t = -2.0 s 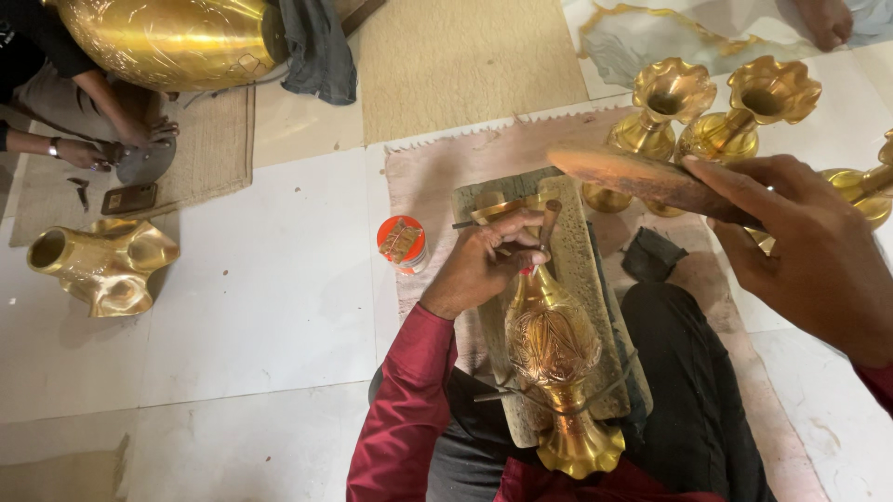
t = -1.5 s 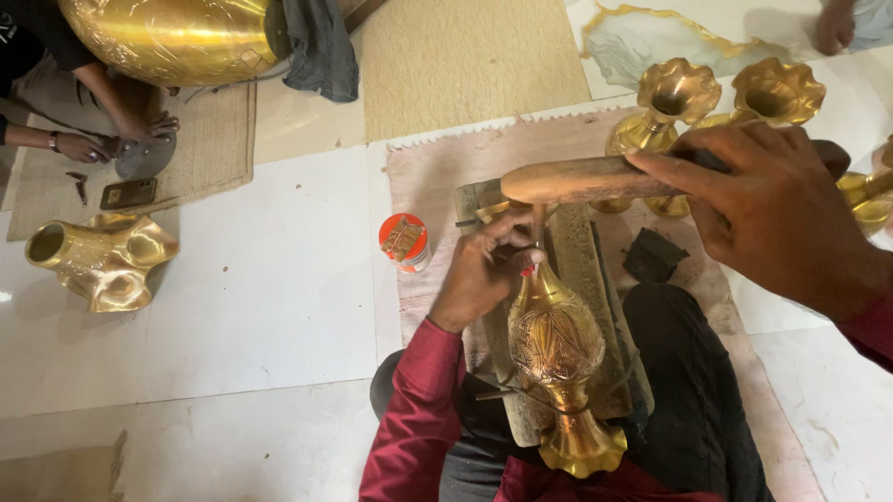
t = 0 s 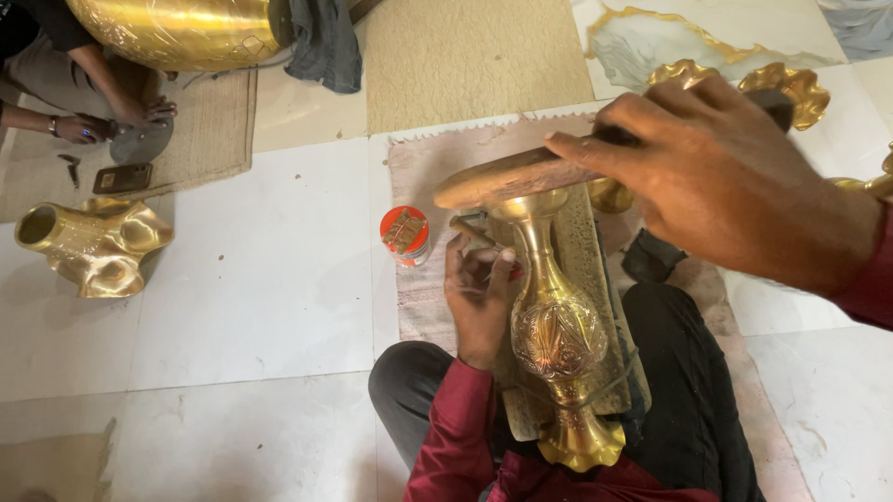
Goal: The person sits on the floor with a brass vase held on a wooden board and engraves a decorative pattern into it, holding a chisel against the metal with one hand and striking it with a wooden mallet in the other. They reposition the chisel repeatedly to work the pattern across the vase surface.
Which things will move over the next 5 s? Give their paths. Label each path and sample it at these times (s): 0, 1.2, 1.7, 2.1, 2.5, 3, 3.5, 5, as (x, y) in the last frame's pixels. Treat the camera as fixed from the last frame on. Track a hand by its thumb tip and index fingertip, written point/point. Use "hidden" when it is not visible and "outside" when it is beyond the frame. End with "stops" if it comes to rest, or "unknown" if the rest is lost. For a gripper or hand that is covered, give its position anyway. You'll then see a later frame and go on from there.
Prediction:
wooden mallet stick: (600, 153) (543, 135) (564, 125) (641, 154) (660, 166) (618, 148) (594, 144) (625, 146)
metal engraving chisel: (483, 238) (493, 237) (509, 230) (526, 231) (525, 231) (527, 234) (515, 231) (535, 232)
left hand: (511, 255)/(480, 230) (514, 253)/(488, 228) (523, 250)/(504, 212) (535, 256)/(533, 225) (531, 256)/(533, 233) (532, 257)/(534, 229) (529, 250)/(516, 217) (539, 255)/(532, 219)
right hand: (638, 185)/(559, 142) (568, 160)/(504, 140) (618, 148)/(552, 104) (680, 169)/(624, 132) (705, 184)/(646, 154) (670, 171)/(620, 135) (635, 176)/(558, 127) (658, 176)/(617, 117)

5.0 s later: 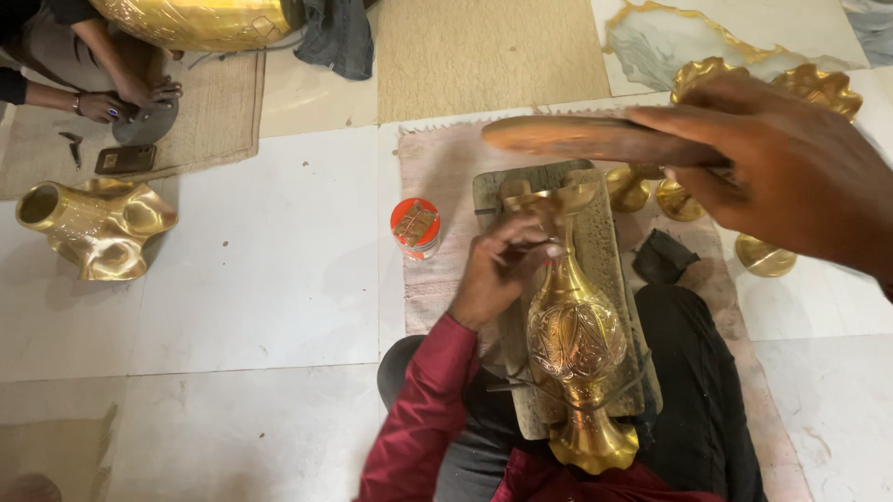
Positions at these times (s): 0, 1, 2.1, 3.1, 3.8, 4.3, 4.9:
wooden mallet stick: (649, 144) (730, 209) (725, 214) (731, 225) (722, 232) (746, 206) (709, 245)
metal engraving chisel: (548, 229) (565, 243) (569, 243) (588, 234) (588, 230) stops
left hand: (552, 253)/(547, 216) (559, 263)/(575, 241) (561, 267)/(574, 228) (575, 253)/(597, 212) (576, 255)/(590, 214) (572, 251)/(595, 218) (583, 247)/(602, 213)
right hand: (682, 176)/(642, 114) (743, 245)/(713, 183) (743, 251)/(747, 187) (743, 263)/(752, 202) (731, 283)/(740, 217) (735, 273)/(745, 219) (716, 296)/(734, 236)

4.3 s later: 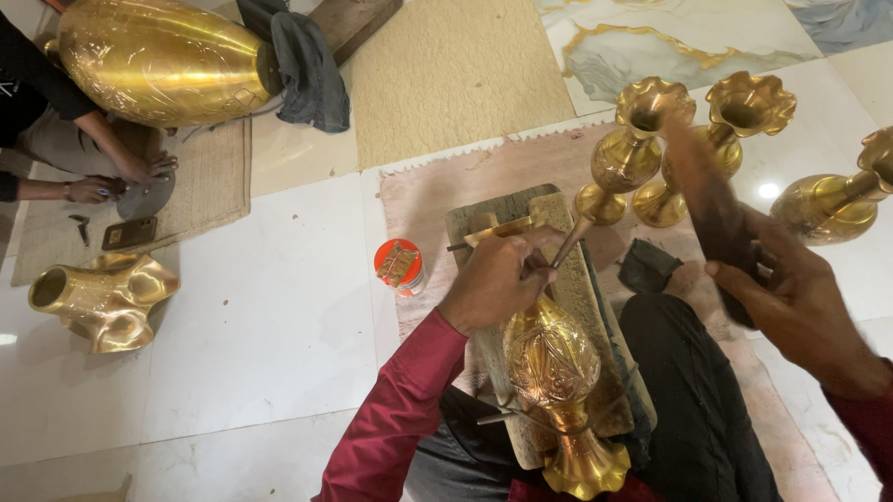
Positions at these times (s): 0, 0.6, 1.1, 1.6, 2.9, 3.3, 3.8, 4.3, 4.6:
wooden mallet stick: (712, 209) (686, 250) (688, 237) (667, 244) (694, 243) (687, 253) (694, 263) (632, 299) (616, 249)
metal engraving chisel: (564, 251) (568, 249) (566, 246) (565, 245) (570, 252) (573, 254) (543, 239) (466, 271) (504, 255)
left hand: (550, 273)/(567, 238) (560, 268)/(573, 233) (556, 269)/(569, 231) (555, 270)/(563, 237) (559, 278)/(567, 248) (550, 280)/(566, 247) (544, 262)/(544, 226) (485, 283)/(467, 260) (523, 277)/(511, 262)
right hand: (713, 276)/(712, 222) (700, 299)/(708, 239) (694, 277)/(701, 216) (694, 284)/(683, 228) (696, 280)/(697, 232) (690, 291)/(694, 239) (701, 303)/(705, 254) (616, 335)/(609, 304) (641, 304)/(625, 232)

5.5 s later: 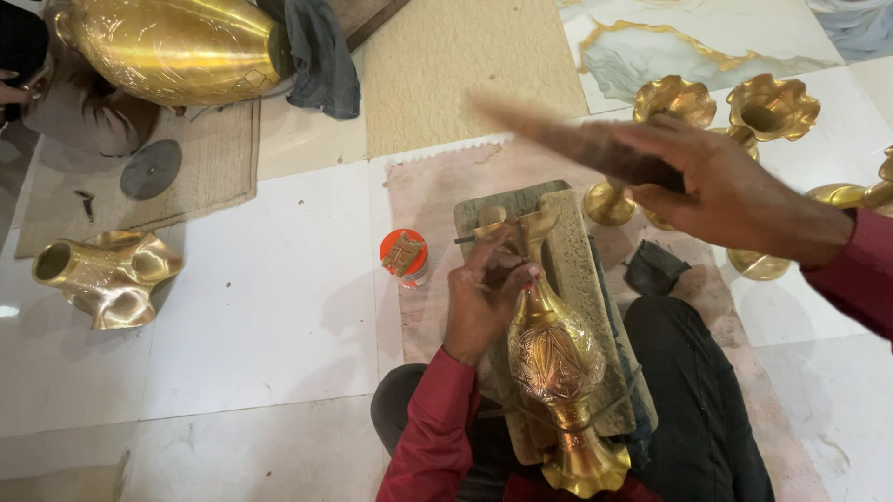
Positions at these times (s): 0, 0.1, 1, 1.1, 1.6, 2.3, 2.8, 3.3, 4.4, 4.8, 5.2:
wooden mallet stick: (600, 149) (607, 177) (614, 131) (605, 182) (582, 168) (568, 139) (577, 138) (600, 180) (669, 180) (679, 138) (679, 176)
metal engraving chisel: (523, 251) (522, 249) (527, 249) (527, 248) (511, 255) (511, 253) (513, 253) (509, 252) (545, 241) stops
left hand: (533, 271)/(511, 228) (533, 268)/(510, 226) (535, 267)/(517, 219) (537, 267)/(519, 224) (524, 265)/(494, 215) (524, 265)/(497, 214) (526, 265)/(514, 221) (522, 267)/(505, 222) (551, 266)/(540, 217) stops
right hand: (636, 196)/(595, 132) (650, 194)/(587, 152) (643, 201)/(611, 139) (646, 203)/(603, 160) (640, 188)/(586, 140) (615, 175)/(560, 132) (614, 181)/(566, 130) (640, 201)/(590, 158) (697, 205)/(664, 147) (699, 200)/(673, 138) (705, 199)/(671, 154)

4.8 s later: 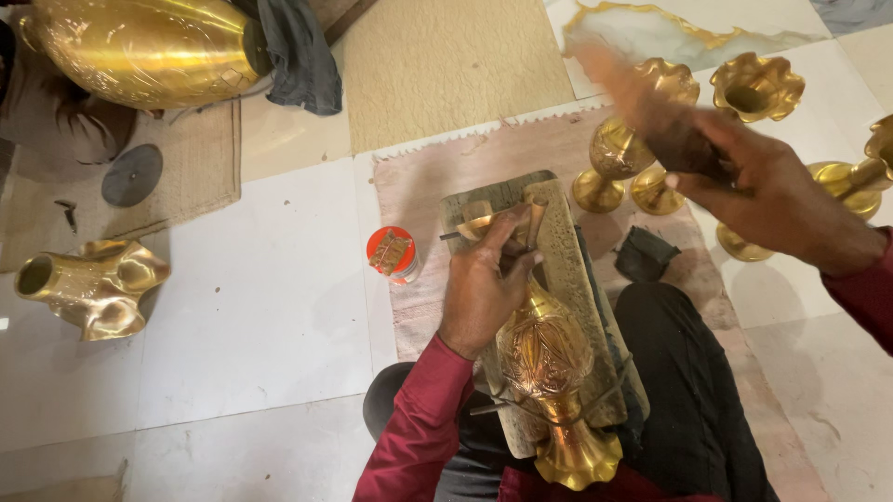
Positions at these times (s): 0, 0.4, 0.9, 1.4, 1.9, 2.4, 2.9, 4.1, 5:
wooden mallet stick: (663, 123) (664, 162) (659, 190) (653, 199) (596, 142) (594, 155) (595, 157) (595, 153) (618, 158)
metal engraving chisel: (533, 231) (534, 230) (535, 242) (510, 253) (507, 254) (506, 256) (505, 255) (510, 247) (486, 259)
left hand: (539, 257)/(528, 205) (538, 257)/(529, 204) (544, 269)/(534, 212) (524, 267)/(498, 226) (518, 271)/(488, 231) (525, 273)/(493, 237) (523, 271)/(491, 233) (522, 269)/(491, 231) (508, 274)/(473, 232)
right hand: (685, 185)/(657, 122) (691, 184)/(655, 140) (692, 233)/(672, 162) (682, 237)/(666, 171) (649, 169)/(592, 116) (646, 171)/(589, 121) (640, 174)/(588, 127) (657, 174)/(602, 123) (659, 177)/(607, 135)

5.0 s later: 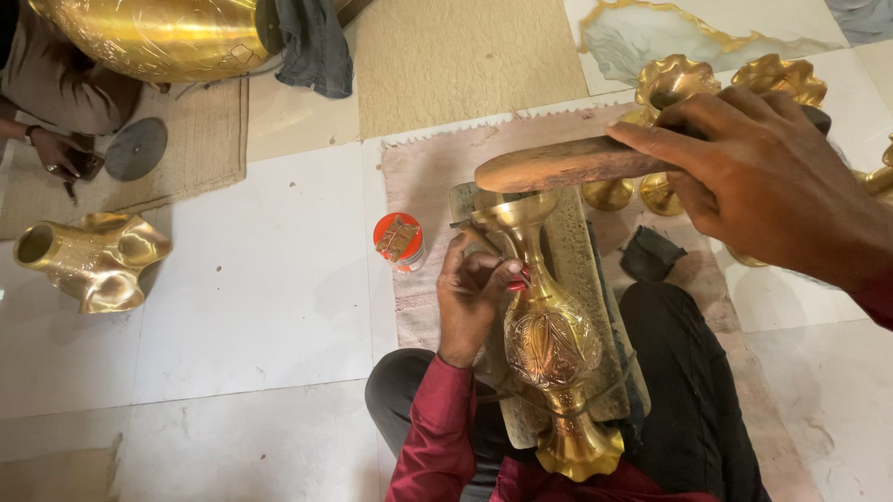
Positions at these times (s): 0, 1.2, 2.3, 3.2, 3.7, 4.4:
wooden mallet stick: (635, 153) (561, 131) (620, 137) (562, 171) (574, 169) (694, 164)
metal engraving chisel: (493, 250) (493, 249) (490, 247) (459, 272) (469, 259) (543, 242)
left hand: (514, 266)/(481, 222) (515, 266)/(482, 226) (512, 263)/(474, 217) (483, 274)/(439, 257) (488, 265)/(452, 234) (540, 269)/(541, 221)
right hand: (674, 175)/(625, 130) (616, 162)/(548, 107) (650, 168)/(585, 125) (505, 196)/(516, 194) (549, 207)/(565, 193) (706, 237)/(698, 158)

